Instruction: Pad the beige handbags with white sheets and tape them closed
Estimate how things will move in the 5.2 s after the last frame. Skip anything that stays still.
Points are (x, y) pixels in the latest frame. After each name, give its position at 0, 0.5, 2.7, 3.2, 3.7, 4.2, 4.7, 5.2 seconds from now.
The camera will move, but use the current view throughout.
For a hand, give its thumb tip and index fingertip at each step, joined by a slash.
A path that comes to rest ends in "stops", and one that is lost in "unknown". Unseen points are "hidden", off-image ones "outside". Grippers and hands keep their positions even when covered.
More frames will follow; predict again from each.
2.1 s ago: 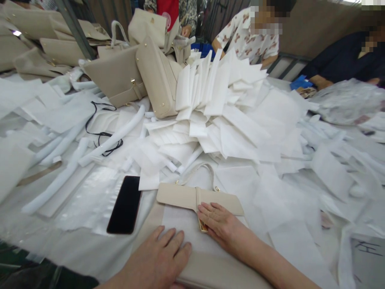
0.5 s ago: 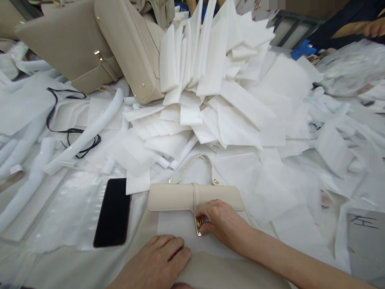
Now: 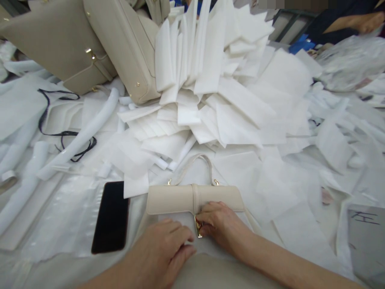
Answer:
beige handbag with gold clasp: (196, 239) (205, 255) outside outside (215, 266) (213, 262) (214, 275) (212, 277)
left hand: (191, 247)/(193, 248) (203, 232)/(196, 233) outside outside/(207, 287) (202, 251)/(209, 253) (213, 253)/(209, 249) (195, 234)/(194, 233) (158, 234)/(155, 234)
right hand: (200, 227)/(202, 232) (207, 238)/(203, 239) unknown

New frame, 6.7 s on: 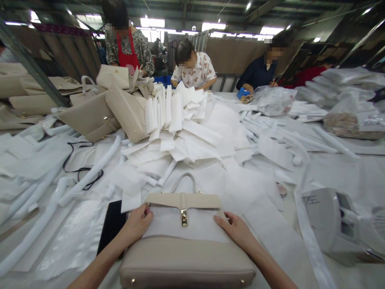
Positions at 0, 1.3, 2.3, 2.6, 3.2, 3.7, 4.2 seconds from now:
beige handbag with gold clasp: (185, 239) (183, 233) (181, 246) (181, 250) (179, 240) (183, 240) (182, 243)
left hand: (149, 212)/(148, 216) (149, 212)/(149, 215) (154, 226)/(153, 221) outside/(173, 257) (176, 270)/(161, 255) (123, 223)/(112, 208) (125, 219)/(114, 205)
right hand: (218, 215)/(220, 214) (198, 212)/(197, 205) (192, 253)/(188, 239) (194, 265)/(192, 245) (208, 260)/(205, 240) (209, 267)/(207, 240) (208, 283)/(209, 247)

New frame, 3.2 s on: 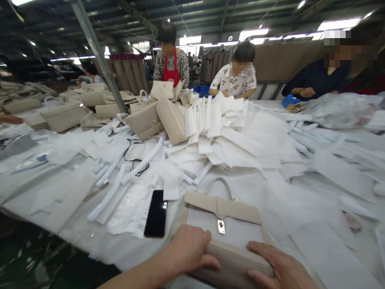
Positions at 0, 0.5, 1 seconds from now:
left hand: (220, 263)/(203, 246) (169, 209)/(161, 195) (168, 207)/(161, 194)
right hand: (251, 269)/(246, 249) (253, 276)/(249, 250) (255, 288)/(253, 256)

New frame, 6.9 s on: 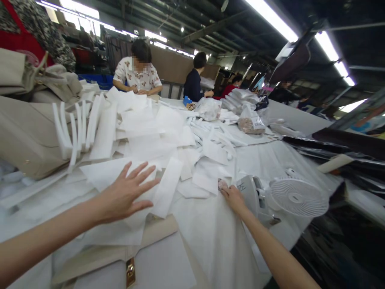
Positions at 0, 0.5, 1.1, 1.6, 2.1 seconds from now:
left hand: (150, 198)/(159, 179) (150, 217)/(156, 203) (215, 221)/(206, 218) (215, 226)/(211, 223) (218, 252)/(224, 229)
right hand: (223, 189)/(224, 189) (230, 179)/(234, 179) (241, 260)/(224, 247) unknown

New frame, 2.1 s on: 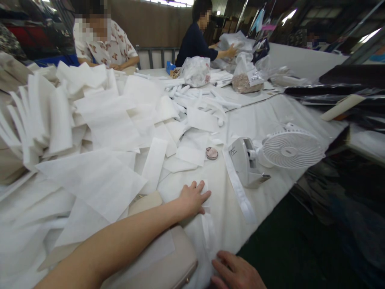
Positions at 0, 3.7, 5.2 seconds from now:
beige handbag with gold clasp: (153, 257) (153, 257) (107, 257)
left hand: (205, 213)/(212, 193) (135, 183)/(140, 172) outside

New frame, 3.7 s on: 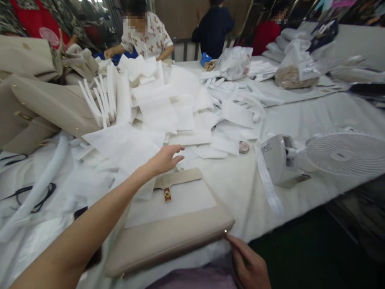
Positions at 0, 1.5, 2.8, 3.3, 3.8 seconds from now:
beige handbag with gold clasp: (168, 218) (154, 208) (103, 199) stops
left hand: (182, 157)/(184, 151) (129, 268)/(125, 233) (13, 267)/(31, 260) outside (129, 193)/(131, 175)

